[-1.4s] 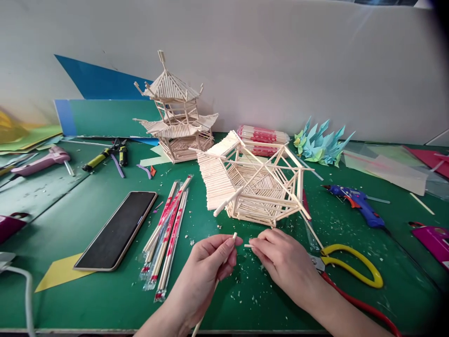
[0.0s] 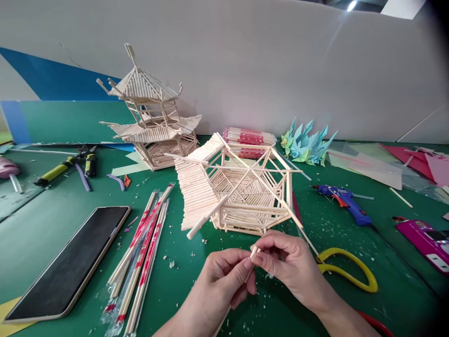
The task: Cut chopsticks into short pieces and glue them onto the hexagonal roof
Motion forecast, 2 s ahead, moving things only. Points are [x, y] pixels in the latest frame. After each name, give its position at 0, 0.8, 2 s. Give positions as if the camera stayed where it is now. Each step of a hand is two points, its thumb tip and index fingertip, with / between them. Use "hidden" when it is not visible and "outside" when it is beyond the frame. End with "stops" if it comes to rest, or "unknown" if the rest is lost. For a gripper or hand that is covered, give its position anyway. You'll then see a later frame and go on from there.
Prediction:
long wooden chopstick: [235, 295] [237, 293] [243, 278]
left hand: [257, 256]/[264, 277] [258, 259]/[263, 277] [259, 266]/[259, 291]
right hand: [252, 257]/[251, 255] [251, 257]/[253, 258] [257, 242]/[263, 250]

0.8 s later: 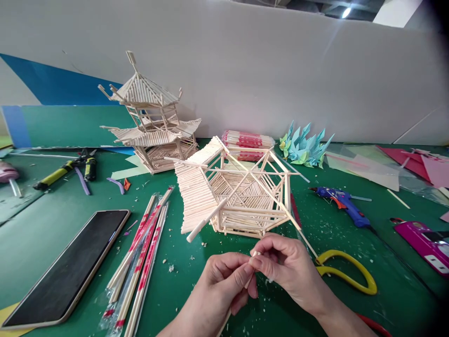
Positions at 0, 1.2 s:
long wooden chopstick: [237, 296] [243, 281]
left hand: [258, 261]/[262, 280] [259, 269]/[259, 295]
right hand: [250, 260]/[253, 261] [256, 245]/[262, 252]

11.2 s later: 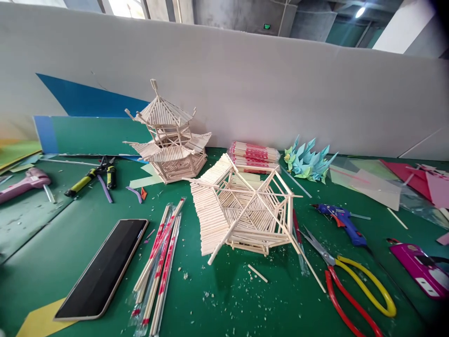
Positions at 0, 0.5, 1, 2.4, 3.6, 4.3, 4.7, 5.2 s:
long wooden chopstick: hidden hidden [231, 288] [222, 308] [235, 310] [242, 299] [244, 292] [227, 287]
short chopstick piece: hidden hidden [275, 283] [242, 287] [246, 274] [251, 279] [250, 280] [251, 287]

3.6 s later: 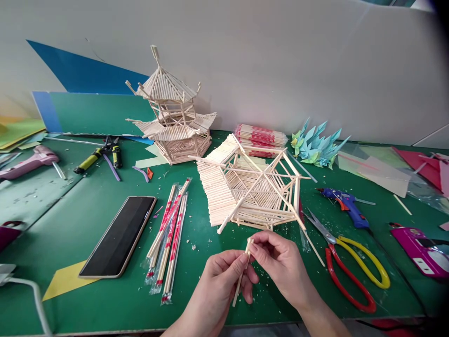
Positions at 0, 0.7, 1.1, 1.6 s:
long wooden chopstick: [241, 274] [248, 266] [249, 260] [232, 256]
short chopstick piece: [251, 245] [255, 250] [255, 250] [255, 257]
left hand: [250, 253]/[259, 269] [255, 258]/[263, 264] [255, 257]/[261, 265] [237, 264]/[240, 264]
right hand: [250, 245]/[248, 248] [256, 236]/[258, 241] [256, 236]/[258, 241] [256, 243]/[258, 253]

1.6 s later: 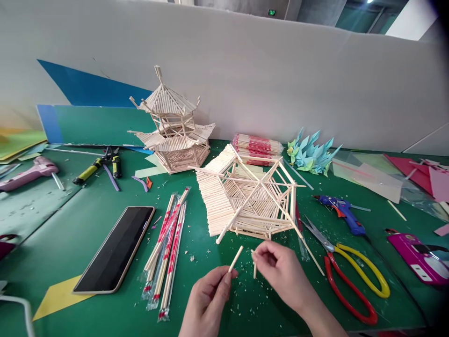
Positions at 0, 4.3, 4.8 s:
long wooden chopstick: [232, 267] [263, 288] [259, 280]
left hand: [236, 275]/[239, 275] [260, 298]/[265, 320] [254, 294]/[260, 318]

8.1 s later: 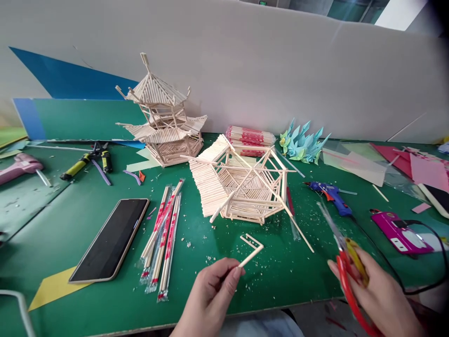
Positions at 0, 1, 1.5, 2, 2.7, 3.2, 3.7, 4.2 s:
long wooden chopstick: [244, 262] hidden hidden [226, 251] [234, 246] [236, 240] [238, 245] [238, 245]
short chopstick piece: hidden hidden hidden [269, 264] [238, 259] [238, 250] [241, 244] [241, 241]
red and yellow scissors: [343, 246] [322, 232] stops

